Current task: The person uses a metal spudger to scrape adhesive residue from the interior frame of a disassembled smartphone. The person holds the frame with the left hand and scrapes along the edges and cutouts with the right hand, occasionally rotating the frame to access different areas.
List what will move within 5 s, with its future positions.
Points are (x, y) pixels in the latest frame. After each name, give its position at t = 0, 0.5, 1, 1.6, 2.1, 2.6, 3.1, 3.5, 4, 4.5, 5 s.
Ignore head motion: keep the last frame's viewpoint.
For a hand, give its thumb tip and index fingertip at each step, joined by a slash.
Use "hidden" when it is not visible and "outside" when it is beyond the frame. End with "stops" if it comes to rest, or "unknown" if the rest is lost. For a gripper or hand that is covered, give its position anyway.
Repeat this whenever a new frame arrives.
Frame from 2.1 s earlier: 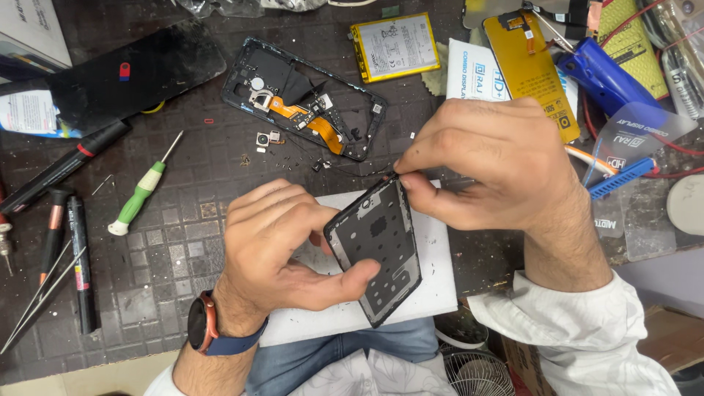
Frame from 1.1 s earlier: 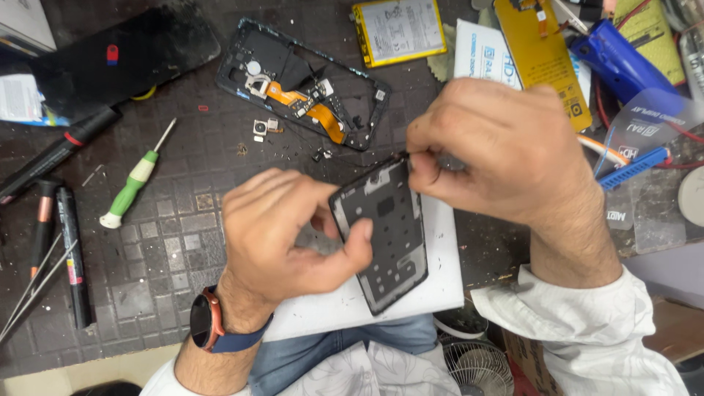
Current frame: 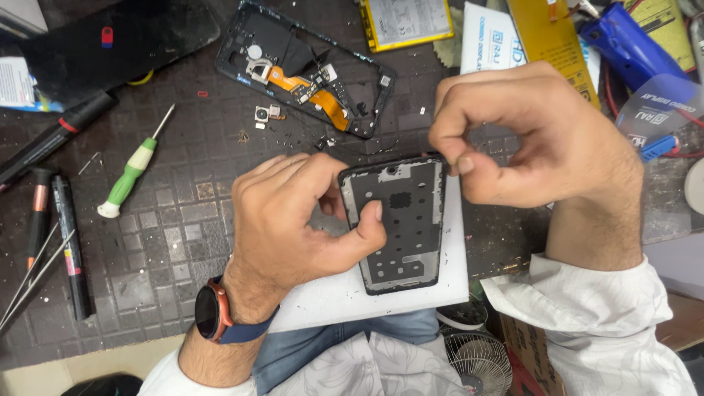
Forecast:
black smartphone frame: (398, 223) (399, 223) (399, 223) (398, 218) (398, 220) (395, 221) (391, 220) (389, 218) (390, 219) (400, 211) (438, 224)
left hand: (377, 204)/(347, 188) (376, 203)/(345, 193) (386, 207)/(346, 197) (382, 200)/(343, 199) (380, 201)/(345, 195) (374, 200)/(341, 200) (371, 201)/(342, 194) (370, 199)/(334, 202) (370, 201)/(336, 201) (368, 193)/(347, 179) (366, 189)/(357, 170)
right hand: (460, 164)/(462, 158) (447, 155)/(452, 150) (438, 144)/(436, 145) (429, 128)/(426, 126) (554, 104)/(552, 117) (463, 98)/(474, 94) (427, 142)/(438, 126) (444, 95)/(463, 97) (422, 167)/(435, 145) (439, 193)/(459, 176) (476, 206)/(448, 191)

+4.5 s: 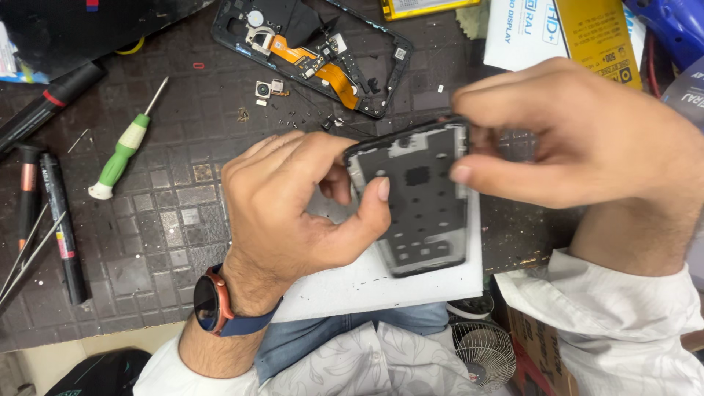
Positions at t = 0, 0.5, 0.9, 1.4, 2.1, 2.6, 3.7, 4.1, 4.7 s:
black smartphone frame: (416, 198) (458, 213) (462, 221) (466, 225) (487, 209) (434, 205) (372, 199) (365, 193) (370, 232)
left hand: (381, 177)/(358, 160) (379, 172)/(370, 151) (374, 170)/(368, 159) (371, 173)/(369, 167) (372, 171)/(366, 167) (386, 198)/(348, 186) (356, 174)/(350, 180) (349, 162)/(348, 164) (357, 196)/(348, 206)
right hand: (461, 179)/(484, 159) (503, 195)/(472, 177) (492, 207)/(508, 198) (485, 211)/(508, 203) (495, 171)/(471, 162) (498, 145)/(450, 144) (642, 96)/(586, 83) (406, 263)/(419, 231) (424, 251)/(430, 229)

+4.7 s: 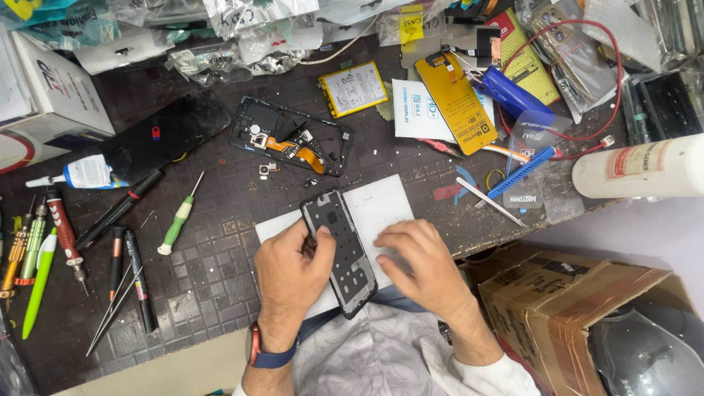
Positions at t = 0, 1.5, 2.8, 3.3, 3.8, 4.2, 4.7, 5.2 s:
black smartphone frame: (340, 252) (336, 230) (336, 230) (336, 230) (342, 233) (334, 241) (323, 246) (322, 245)
metal tweezers: (116, 309) (122, 281) (363, 328) (410, 257) (414, 239) (419, 256) (416, 267) (410, 314)
left hand: (325, 226)/(321, 236) (150, 305)/(129, 300) (376, 332)/(357, 322) (355, 283)/(324, 250) (342, 260)/(302, 230) (334, 254)/(323, 254) (325, 247)/(311, 265) (325, 246)/(310, 261)
right hand: (383, 261)/(382, 243) (378, 280)/(379, 240) (374, 314)/(378, 297) (406, 261)/(409, 251) (399, 259)/(399, 240) (403, 264)/(402, 252) (393, 268)/(398, 259) (382, 297)/(386, 289)

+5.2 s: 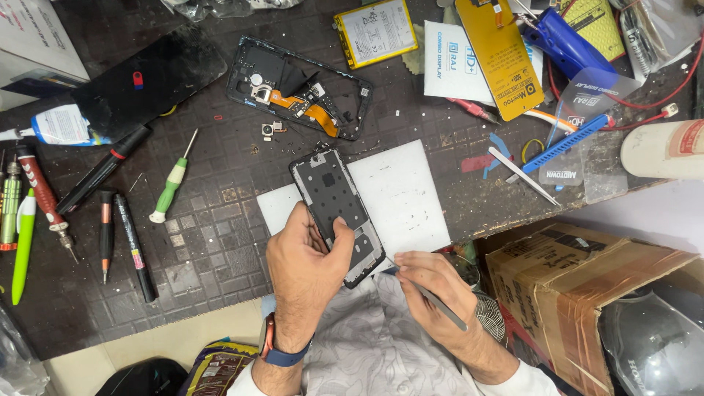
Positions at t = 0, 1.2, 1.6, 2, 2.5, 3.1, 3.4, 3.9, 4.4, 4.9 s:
metal tweezers: (433, 299) (416, 321) (419, 315) (425, 304) (395, 265) (416, 236) (458, 234) (443, 294) (425, 314) (421, 308)
right hand: (400, 275)/(407, 269) (395, 275)/(390, 269) (399, 276)/(394, 269) (403, 271)/(400, 268) (387, 266)/(393, 254) (413, 247)/(421, 253) (450, 251)/(435, 241) (409, 271)/(420, 268) (403, 277)/(401, 275) (404, 272)/(398, 268)

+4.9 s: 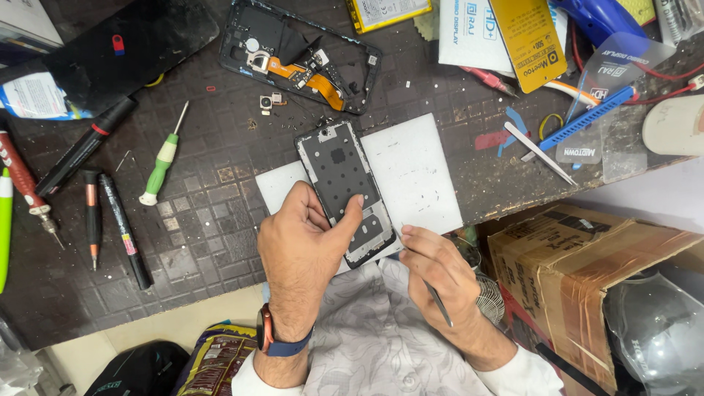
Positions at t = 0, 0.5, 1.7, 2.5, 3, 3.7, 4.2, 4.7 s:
metal tweezers: (436, 299) (438, 295) (447, 191) (474, 132) stops
white and orange toothbrush: (572, 92) (572, 92) (572, 92) (572, 92) (572, 92) (546, 69) (529, 54) (556, 8)
yellow-backed phone display: (527, 31) (527, 31) (527, 31) (527, 31) (527, 31) outside outside outside
white display packet with blue print: (480, 33) (480, 33) (480, 33) (480, 33) (480, 33) outside outside outside
right hand: (413, 257)/(408, 254) (414, 257)/(409, 255) (433, 220)/(437, 187) (503, 189)/(516, 174) (534, 174)/(576, 150) (496, 95)/(510, 57) (523, 58)/(536, 42) (563, 19)/(560, 11)

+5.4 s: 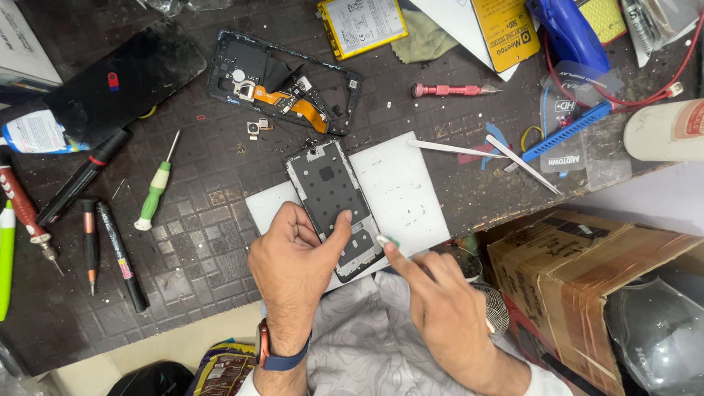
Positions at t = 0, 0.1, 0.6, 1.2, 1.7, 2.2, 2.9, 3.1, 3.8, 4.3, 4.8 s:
metal tweezers: (521, 163) (521, 163) (521, 163) (521, 163) (521, 163) (521, 163) (521, 163) (521, 163) (526, 159) (596, 190) (609, 161)
white and orange toothbrush: (438, 282) (434, 274) (442, 293) (434, 277) (446, 292) (499, 214) (577, 101) stops
blue plastic pry tool: (567, 132) (567, 132) (567, 132) (567, 132) (567, 132) (567, 132) (567, 132) (567, 132) (567, 132) (591, 135) (615, 118)
right hand: (412, 281)/(389, 245) (416, 278)/(392, 240) (414, 285)/(388, 245) (417, 277)/(388, 237) (418, 284)/(388, 245) (448, 277)/(419, 244) (606, 176)/(601, 158) (583, 190)/(589, 176) (544, 187)/(557, 183) (656, 189)/(655, 196) (655, 196)/(648, 188)

